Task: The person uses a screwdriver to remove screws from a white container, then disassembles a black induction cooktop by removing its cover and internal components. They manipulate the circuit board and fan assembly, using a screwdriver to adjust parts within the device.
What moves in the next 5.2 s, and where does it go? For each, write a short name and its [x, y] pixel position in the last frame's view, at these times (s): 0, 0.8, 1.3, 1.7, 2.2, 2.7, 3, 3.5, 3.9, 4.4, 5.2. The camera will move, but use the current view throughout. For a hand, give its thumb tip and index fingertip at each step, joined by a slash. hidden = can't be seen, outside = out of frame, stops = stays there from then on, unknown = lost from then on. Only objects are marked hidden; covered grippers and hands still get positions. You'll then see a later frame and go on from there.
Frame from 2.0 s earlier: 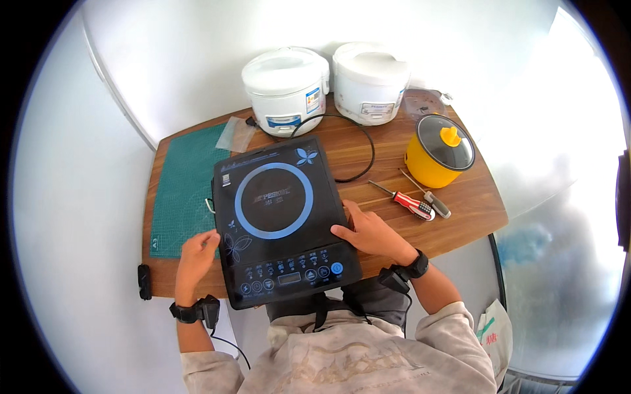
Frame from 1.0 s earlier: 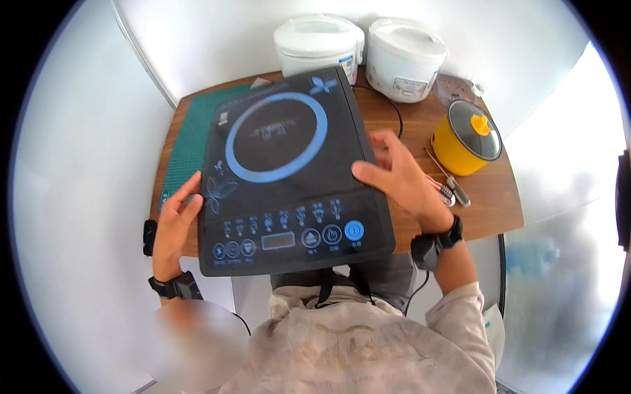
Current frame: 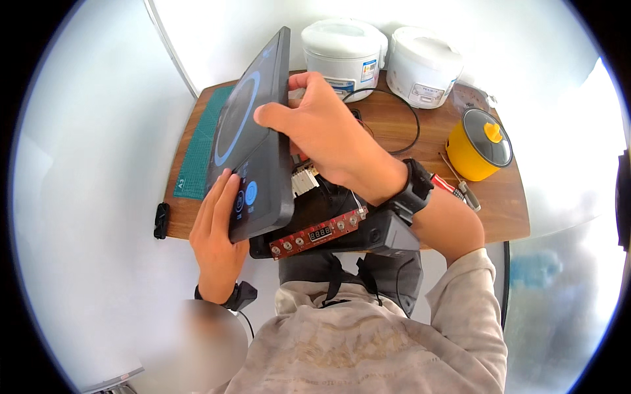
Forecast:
black cooktop top cover: [250, 138] [167, 158] [155, 157] [156, 151] [155, 153] [157, 150] stops
yellow pot with glass lid: [479, 145] [479, 145] [479, 145] [479, 145] [479, 145] [479, 145] [479, 145] [479, 145] [479, 145] [468, 142] [445, 130]
left hand: [237, 214]/[231, 176] [146, 196]/[145, 193] [142, 187]/[143, 183] [143, 184]/[142, 182] [141, 189]/[138, 190] [139, 188]/[137, 189] [137, 189]/[136, 190] [140, 191]/[138, 191] [141, 214]/[126, 211] [221, 209]/[221, 196] [253, 217]/[247, 196]
right hand: [261, 114]/[286, 91] [336, 134]/[332, 106] [344, 151]/[340, 130] [354, 158]/[350, 139] [371, 190]/[364, 175] [409, 184]/[404, 176] [415, 184]/[410, 177] [431, 183]/[427, 178] [506, 177]/[516, 163] [480, 166]/[499, 143] [483, 149]/[486, 127]

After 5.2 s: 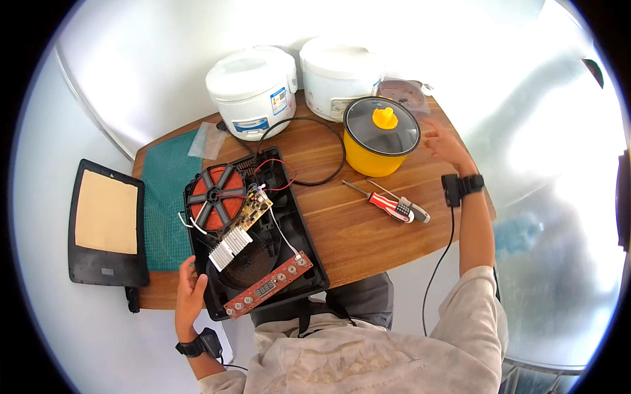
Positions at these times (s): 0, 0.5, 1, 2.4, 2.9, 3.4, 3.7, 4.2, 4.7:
red control display board: [268, 287] [268, 287] [268, 287] [268, 287] [264, 289] [265, 287] [257, 283] [264, 277] [271, 248]
clear plastic screw container: [403, 96] [404, 96] [430, 130] [444, 186] stops
left hand: [205, 276]/[195, 256] [205, 283]/[193, 259] [202, 277]/[198, 258] [206, 275]/[203, 256] [202, 271]/[197, 254] [202, 291]/[198, 275] [207, 293]/[205, 277] [196, 264]/[197, 250] [219, 238]/[218, 212]
right hand: [425, 142]/[425, 117] [414, 124]/[415, 110] [443, 153]/[444, 146] [430, 217]/[428, 200] [307, 279]/[289, 261] [304, 273]/[290, 257] [300, 274]/[287, 257] [305, 274]/[292, 255] [318, 248]/[311, 224]

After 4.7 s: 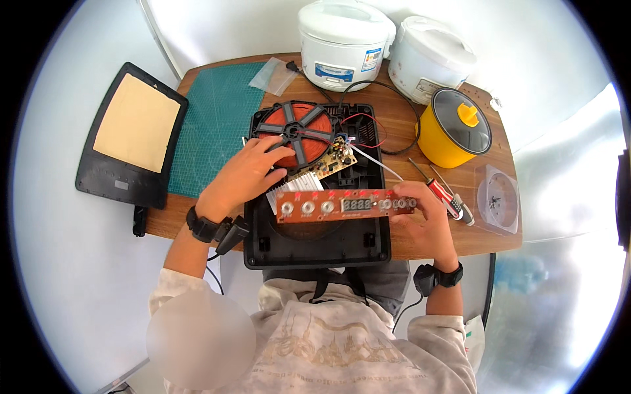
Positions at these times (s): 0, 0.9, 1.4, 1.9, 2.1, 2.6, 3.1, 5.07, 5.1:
round copper induction coil: [293, 132] [297, 133] [292, 135] [294, 136] [293, 136] [289, 131] [287, 141] [293, 152] [293, 152]
red control display board: [347, 205] [337, 241] [334, 236] [339, 237] [340, 236] [337, 243] stops
black power cord: [406, 100] [406, 100] [406, 100] [406, 100] [406, 100] [406, 100] [406, 100] [389, 93] [390, 92]
left hand: [283, 179]/[291, 151] [289, 173]/[295, 136] [278, 134]/[278, 117] [270, 120]/[270, 105] [264, 117]/[267, 104] [254, 114]/[259, 105] [248, 126]/[253, 115] [254, 143]/[259, 130] [254, 143]/[259, 130]
right hand: [393, 218]/[397, 192] [379, 240]/[374, 220] [378, 239]/[373, 219] [383, 236]/[376, 213] [382, 231]/[374, 207] [330, 207]/[318, 183] [359, 155]/[360, 144] [342, 129]/[355, 135] [342, 127]/[354, 134]

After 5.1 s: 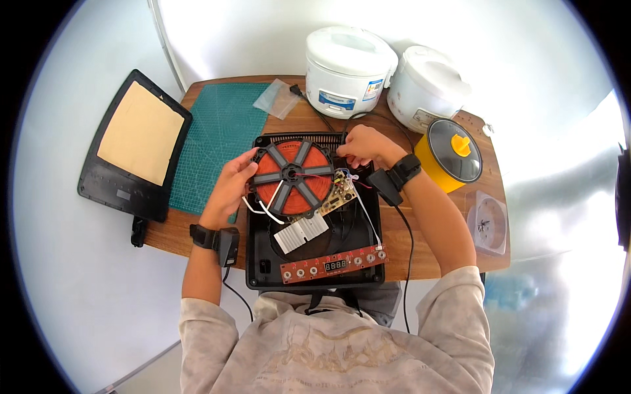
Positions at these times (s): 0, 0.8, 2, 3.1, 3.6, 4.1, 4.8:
round copper induction coil: [292, 174] [293, 173] [308, 158] [361, 210] [368, 224] [371, 226] [374, 228]
black power cord: [386, 119] [397, 98] [398, 143] stops
left hand: [255, 164]/[260, 150] [260, 161]/[263, 144] [269, 141]/[273, 124] [258, 201]/[261, 196] [286, 198]/[288, 185] [292, 222]/[288, 211] [299, 229]/[292, 212]
right hand: [339, 152]/[351, 158] [363, 141]/[362, 141] [348, 149]/[356, 131] [400, 237]/[400, 227] [403, 249]/[405, 246] stops

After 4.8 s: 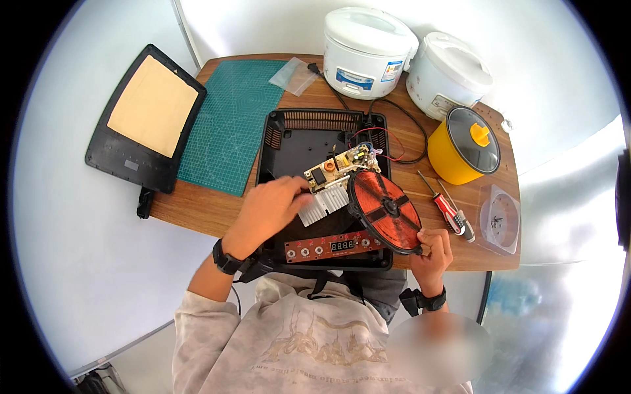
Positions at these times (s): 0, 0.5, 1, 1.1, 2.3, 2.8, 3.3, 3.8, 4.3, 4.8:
round copper induction coil: [386, 210] [387, 214] [392, 212] [391, 212] [339, 150] [332, 132] [316, 120] [301, 108] [307, 108] [314, 112]
main circuit board with heatsink: [334, 177] [334, 179] [334, 171] [331, 166] hidden [323, 159] stops
left hand: [308, 204]/[302, 186] [304, 188]/[302, 175] [305, 168]/[304, 159] [304, 161]/[303, 150] [313, 186]/[333, 143] [302, 150]/[309, 128] [283, 142]/[286, 120] [277, 123]/[274, 104] [286, 119]/[283, 100] [292, 125]/[290, 105]
right hand: [412, 240]/[419, 235] [413, 242]/[420, 240] [423, 246]/[426, 240] [422, 246]/[425, 239] [373, 170]/[377, 156] [365, 193]/[366, 185] [357, 190]/[339, 177] [374, 193]/[355, 173] [370, 206]/[352, 196] [357, 219]/[349, 208]

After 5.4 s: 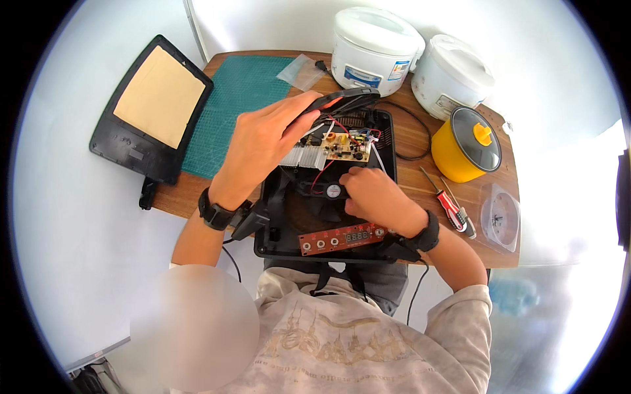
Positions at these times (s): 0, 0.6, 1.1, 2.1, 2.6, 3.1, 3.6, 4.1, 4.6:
round copper induction coil: [333, 102] [317, 92] [308, 93] [308, 137] [295, 129] [306, 125] [314, 110] [320, 105] [325, 108]
black cooling fan: [333, 191] [384, 190] [360, 189] hidden hidden [344, 103] [420, 104] [332, 192] [318, 200]
left hand: [316, 116]/[314, 95] [287, 91]/[282, 73] [270, 84]/[262, 69] [258, 143]/[257, 127] [260, 140]/[254, 120] [267, 140]/[261, 120] [285, 112]/[279, 97] [299, 99]/[291, 83] [306, 102]/[299, 86]
right hand: [352, 202]/[347, 186] [401, 205]/[396, 185] [361, 206]/[372, 192] [364, 107]/[360, 107] [343, 134]/[337, 128] [364, 91]/[367, 94] [454, 114]/[448, 117] [370, 163]/[368, 163] [353, 189]/[350, 187]

